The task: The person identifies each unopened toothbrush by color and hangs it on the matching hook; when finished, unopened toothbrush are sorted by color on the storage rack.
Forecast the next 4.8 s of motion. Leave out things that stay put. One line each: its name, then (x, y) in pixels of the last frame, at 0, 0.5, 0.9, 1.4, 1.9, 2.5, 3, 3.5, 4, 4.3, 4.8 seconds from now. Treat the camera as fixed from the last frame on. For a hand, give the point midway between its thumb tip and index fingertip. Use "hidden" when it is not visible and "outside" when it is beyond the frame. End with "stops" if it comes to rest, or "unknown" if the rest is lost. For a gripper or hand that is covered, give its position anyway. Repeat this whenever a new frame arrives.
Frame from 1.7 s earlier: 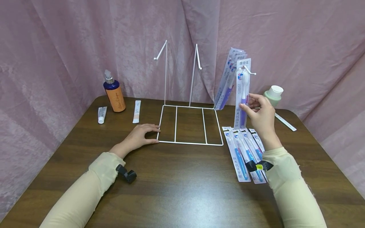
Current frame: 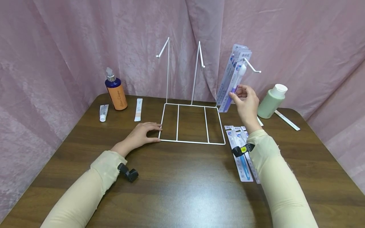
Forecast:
packaged blue toothbrush: (272, 155) (272, 155) (272, 155) (272, 155) (272, 155) (272, 155) (272, 157) (272, 156) (274, 157) (279, 153) (287, 136)
right hand: (232, 90) (241, 91) (251, 95) (263, 107) (270, 124) (269, 140) (266, 148) (266, 149) (270, 148) (275, 143) (284, 125)

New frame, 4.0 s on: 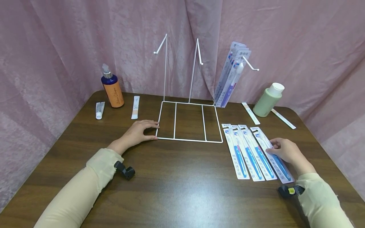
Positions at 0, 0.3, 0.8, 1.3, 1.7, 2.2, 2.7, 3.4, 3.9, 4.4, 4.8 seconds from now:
packaged blue toothbrush: (272, 155) (277, 150) (285, 132) (287, 110) (274, 104) (233, 99) (215, 95) (203, 90) (201, 82) (198, 75) (195, 71)
right hand: (266, 147) (271, 141) (281, 124) (283, 106) (262, 100) (227, 95) (212, 92) (202, 88) (200, 80) (198, 73) (195, 71)

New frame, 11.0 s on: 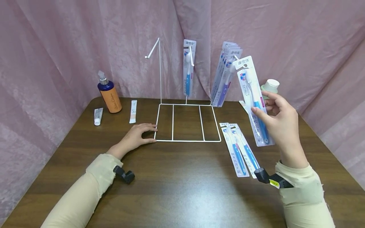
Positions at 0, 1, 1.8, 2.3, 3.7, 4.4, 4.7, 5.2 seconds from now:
packaged blue toothbrush: (254, 103) (232, 95) (202, 97) (196, 86) (188, 72) stops
right hand: (255, 101) (234, 97) (205, 97) (197, 89) (194, 81) (215, 103) (228, 114) (241, 136)

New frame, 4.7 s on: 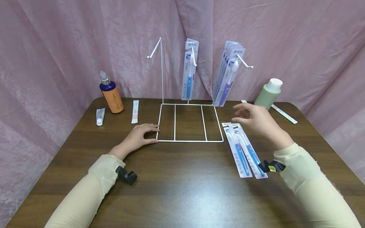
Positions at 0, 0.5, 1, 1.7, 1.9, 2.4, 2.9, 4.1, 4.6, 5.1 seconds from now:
packaged blue toothbrush: (249, 151) (249, 151) (248, 150) (250, 151) (251, 151) (256, 148) (267, 124) (223, 95) (207, 95) (201, 93)
right hand: (231, 114) (244, 136) (244, 146) (247, 147) (247, 147) (253, 143) (266, 120) (225, 97) (209, 97) (201, 94)

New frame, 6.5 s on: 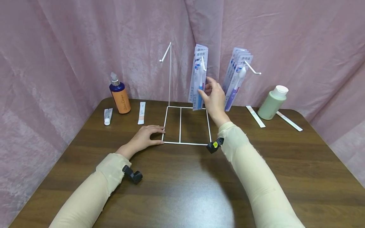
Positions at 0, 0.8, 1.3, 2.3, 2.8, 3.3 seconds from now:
right hand: (201, 84) (213, 94) (224, 108) (237, 146) (237, 148) (241, 150)

